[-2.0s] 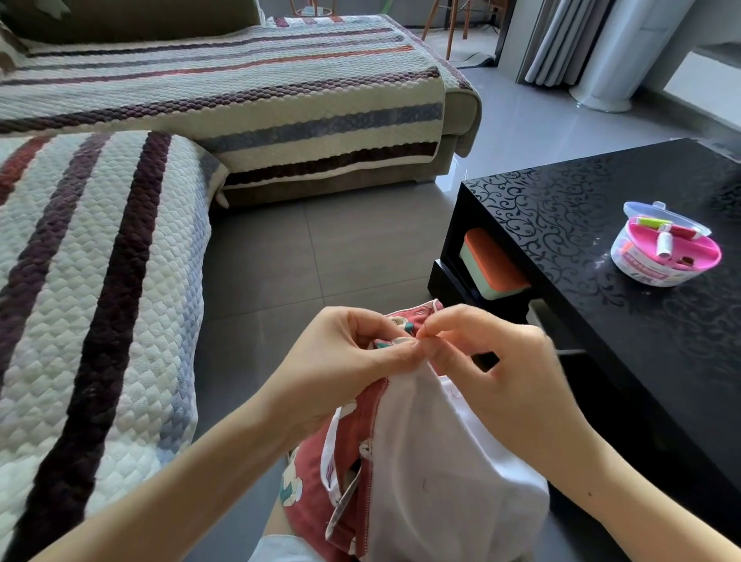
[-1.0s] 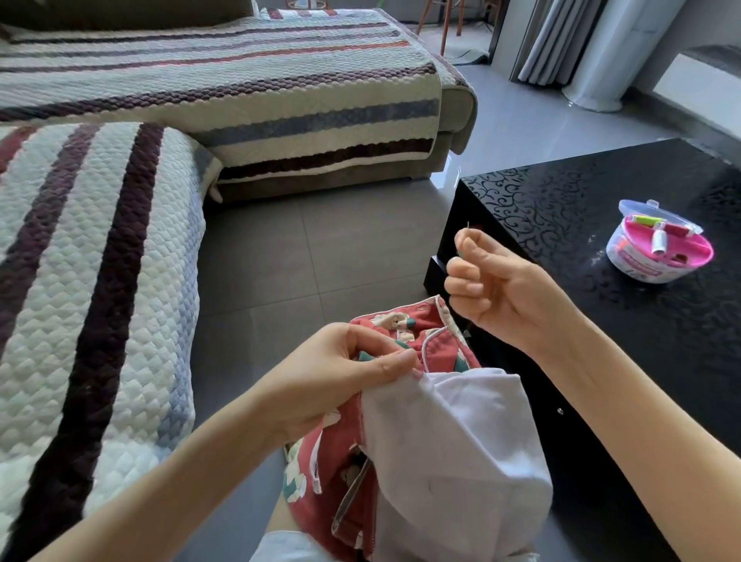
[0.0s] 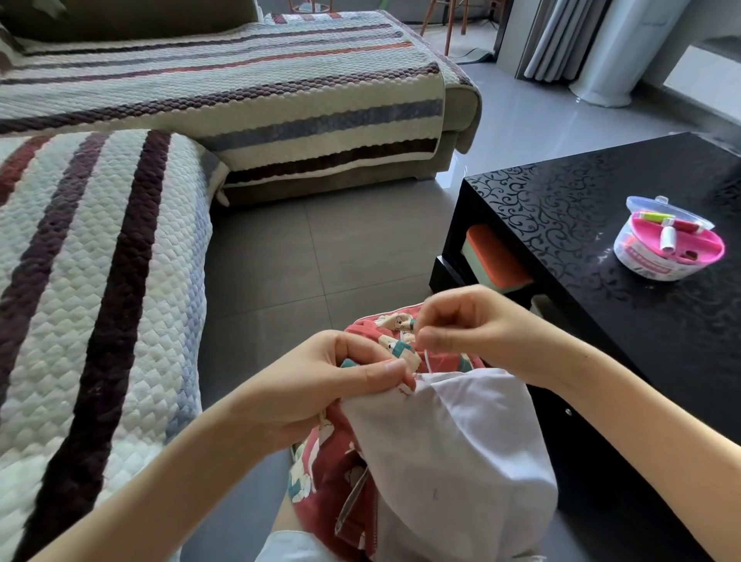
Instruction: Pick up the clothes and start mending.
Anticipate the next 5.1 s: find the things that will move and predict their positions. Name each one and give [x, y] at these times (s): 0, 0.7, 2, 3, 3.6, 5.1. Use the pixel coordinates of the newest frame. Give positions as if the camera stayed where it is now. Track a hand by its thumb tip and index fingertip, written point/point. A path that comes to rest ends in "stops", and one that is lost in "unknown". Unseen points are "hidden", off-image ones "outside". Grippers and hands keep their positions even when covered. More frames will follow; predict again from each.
sewing needle with red thread: [417, 340] [467, 275] [413, 348] [451, 353] [485, 347] [463, 325]
left hand: [412, 373]/[415, 391] [414, 369]/[414, 393] [418, 389]/[421, 413] [382, 322]/[389, 338] [356, 290]/[387, 306] [393, 353]/[401, 358]
right hand: [406, 347]/[415, 349] [467, 265]/[472, 274] [416, 340]/[424, 351] [404, 362]/[413, 378] [431, 365]/[448, 376] [434, 345]/[421, 340]

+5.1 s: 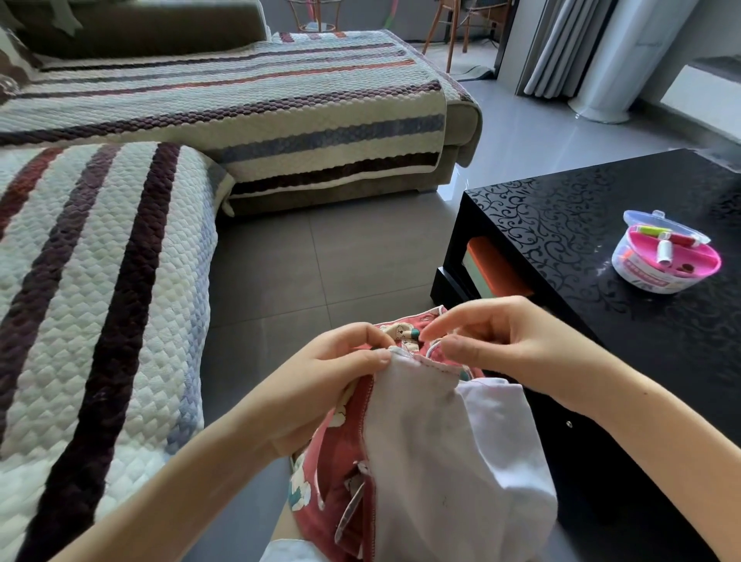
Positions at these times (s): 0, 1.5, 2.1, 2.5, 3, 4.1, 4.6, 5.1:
sewing needle with red thread: [461, 333] [475, 350] [487, 375] [478, 382] [465, 397] [479, 369] [429, 446] [421, 397]
left hand: [394, 359]/[401, 364] [349, 263]/[369, 282] [407, 413]/[409, 396] [405, 392]/[406, 406] [411, 396]/[418, 413] [431, 391]/[415, 409] [422, 374]/[425, 383] [410, 364]/[419, 377]
right hand: [433, 351]/[420, 347] [438, 388]/[456, 397] [430, 412]/[466, 417] [428, 413]/[454, 429] [414, 398]/[420, 405] [422, 381]/[426, 394] [398, 379]/[404, 381] [458, 359]/[450, 369]

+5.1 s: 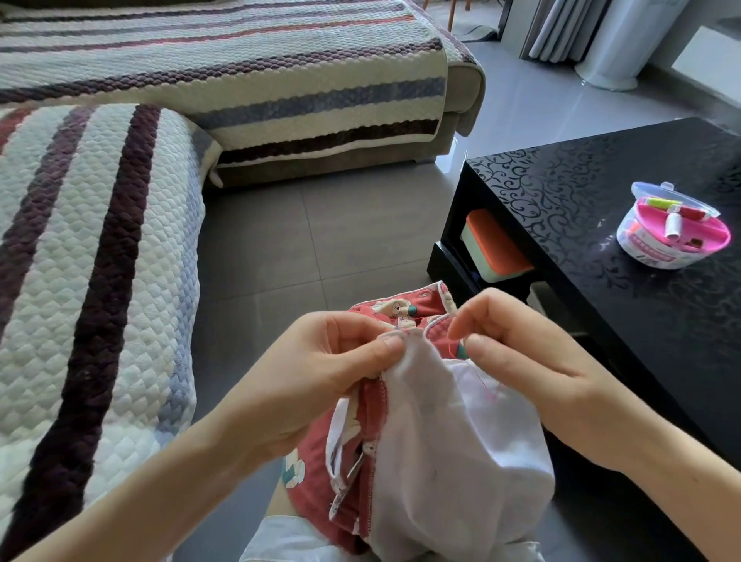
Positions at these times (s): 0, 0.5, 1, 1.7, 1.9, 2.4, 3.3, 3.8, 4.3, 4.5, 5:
sewing needle with red thread: [421, 382] [414, 338] [411, 341] [416, 348] [420, 351] [428, 354] [428, 337] [433, 342] [468, 216] [499, 196] [401, 338]
left hand: [410, 346]/[419, 360] [396, 340]/[406, 351] [395, 340]/[407, 352] [403, 348]/[410, 362] [408, 352]/[418, 365] [427, 360]/[435, 372] [432, 351]/[440, 365] [455, 356]/[449, 370] [422, 368]/[433, 373] [422, 394]/[422, 393] [400, 400]/[414, 402]
right hand: [464, 342]/[453, 352] [434, 354]/[421, 363] [438, 353]/[425, 366] [443, 358]/[430, 372] [448, 358]/[431, 373] [451, 369]/[439, 379] [433, 349]/[412, 332] [441, 328]/[431, 340] [463, 245]/[470, 248] [507, 211]/[505, 209] [399, 358]/[396, 374]

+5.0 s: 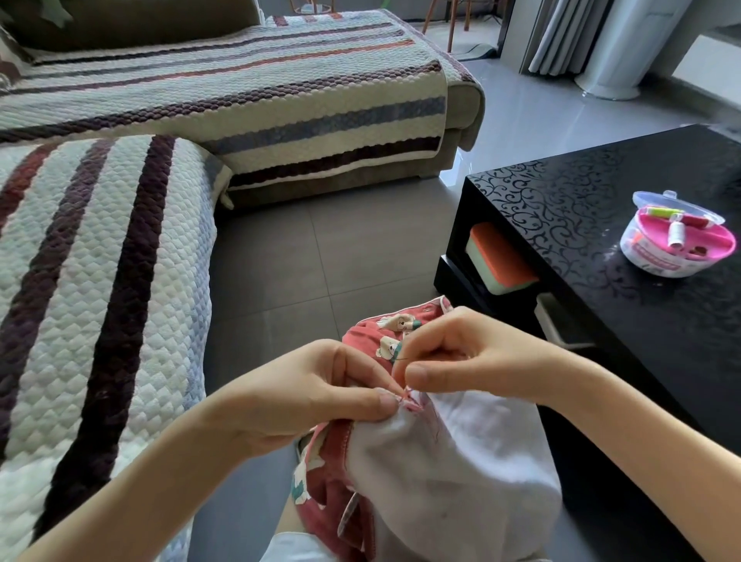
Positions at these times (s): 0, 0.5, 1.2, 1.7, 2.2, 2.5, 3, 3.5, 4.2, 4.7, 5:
sewing needle with red thread: [399, 353] [409, 337] [426, 349] [441, 359] [449, 322] [461, 384] [482, 393] [451, 418] [460, 417] [482, 364] [460, 411]
left hand: [399, 413]/[412, 416] [402, 414]/[417, 419] [403, 421]/[419, 425] [410, 436]/[418, 440] [412, 448]/[413, 448] [399, 416]/[406, 419] [395, 423]/[401, 435] [416, 406]/[417, 416] [411, 394]/[416, 414] [400, 402]/[411, 419] [405, 397]/[412, 412]
right hand: [397, 373]/[396, 388] [404, 340]/[418, 351] [399, 354]/[390, 369] [409, 382]/[420, 386] [421, 324]/[422, 322] [402, 418]/[410, 418] [414, 407]/[422, 392] [400, 415]/[418, 421] [403, 404]/[402, 402] [446, 341]/[445, 354] [413, 394]/[419, 399]

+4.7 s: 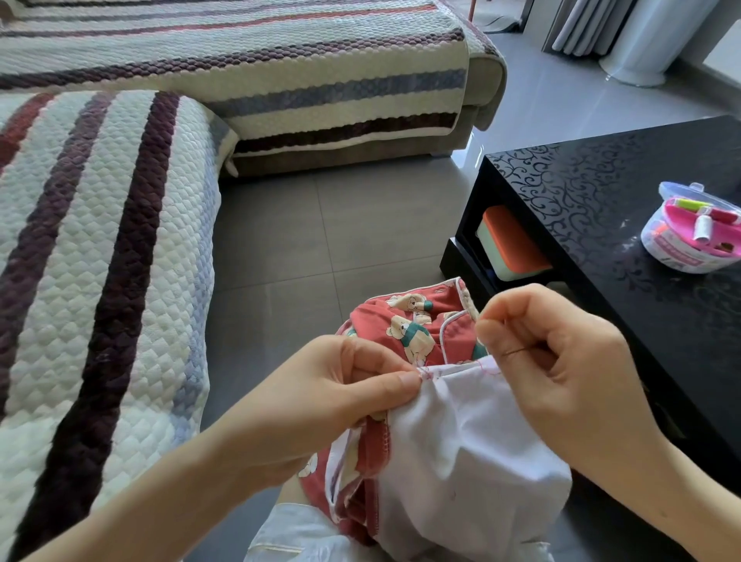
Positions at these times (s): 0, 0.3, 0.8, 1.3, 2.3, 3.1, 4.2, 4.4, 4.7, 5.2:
sewing needle with red thread: [516, 350] [492, 398] [457, 423] [506, 372] [490, 311] [501, 292] [523, 349] [500, 382] [496, 328] [495, 334]
left hand: [426, 385]/[436, 402] [432, 380]/[438, 396] [431, 384]/[441, 391] [435, 392]/[444, 403] [418, 404]/[440, 401] [410, 412]/[430, 406] [423, 445]/[442, 432] [429, 427]/[450, 427] [427, 409]/[436, 419] [405, 381]/[411, 400]
right hand: [479, 323]/[474, 337] [442, 377]/[447, 382] [437, 385]/[440, 389] [446, 391]/[467, 404] [438, 317]/[436, 337] [443, 341]/[458, 352] [454, 362]/[450, 394] [428, 388]/[430, 439] [407, 407]/[417, 397] [403, 388]/[426, 400]

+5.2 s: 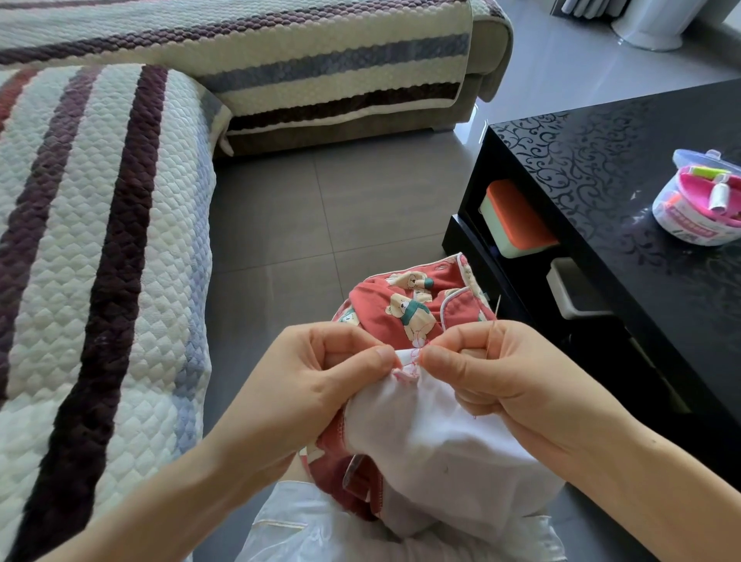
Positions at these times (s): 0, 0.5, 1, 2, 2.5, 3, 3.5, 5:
sewing needle with red thread: [498, 308] [493, 302] [468, 336] [464, 289] hidden hidden hidden [542, 187]
left hand: [402, 358]/[409, 378] [429, 369]/[436, 382] [420, 368]/[430, 385] [428, 384]/[421, 406] [387, 322]/[386, 338] [393, 307]/[393, 308] [295, 246]/[282, 242] [385, 403]/[391, 372]
right hand: [400, 366]/[425, 378] [429, 354]/[418, 358] [410, 357]/[389, 354] [420, 297]/[421, 302] [386, 346]/[375, 325] [414, 346]/[424, 348] [438, 366]/[449, 365] [542, 185]/[537, 196]

